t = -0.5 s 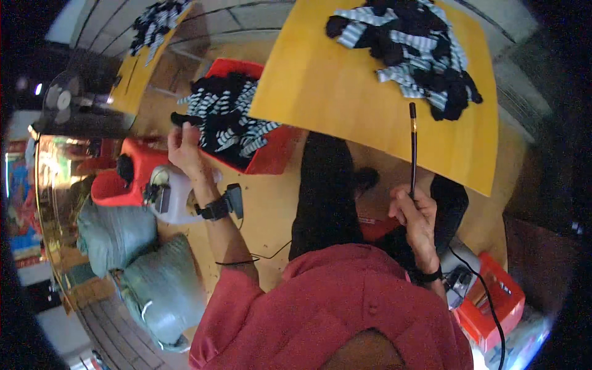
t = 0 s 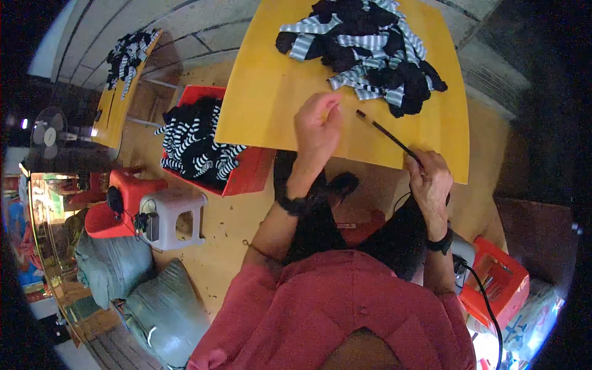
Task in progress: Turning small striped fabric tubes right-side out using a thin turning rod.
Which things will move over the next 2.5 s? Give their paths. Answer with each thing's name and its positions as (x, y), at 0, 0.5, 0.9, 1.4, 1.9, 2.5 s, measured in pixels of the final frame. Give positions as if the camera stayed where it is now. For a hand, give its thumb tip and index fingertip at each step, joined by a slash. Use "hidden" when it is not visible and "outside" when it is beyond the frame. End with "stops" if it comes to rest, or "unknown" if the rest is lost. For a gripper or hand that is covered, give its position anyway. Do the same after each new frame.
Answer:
thin black turning rod: (390, 136) (391, 132) (393, 126) (406, 133) stops
striped fabric tube with black end: (346, 80) (353, 81) (344, 74) (389, 201) (403, 232) (387, 227)
left hand: (338, 104)/(337, 95) (335, 84)/(332, 83) (328, 65)/(330, 66) (390, 189)/(392, 173) (402, 243)/(404, 227) (385, 249)/(388, 245)
right hand: (416, 158)/(418, 152) (418, 152)/(422, 146) (417, 142)/(420, 135) (415, 203)/(419, 189) (411, 240)/(414, 233) (395, 253)/(394, 248)

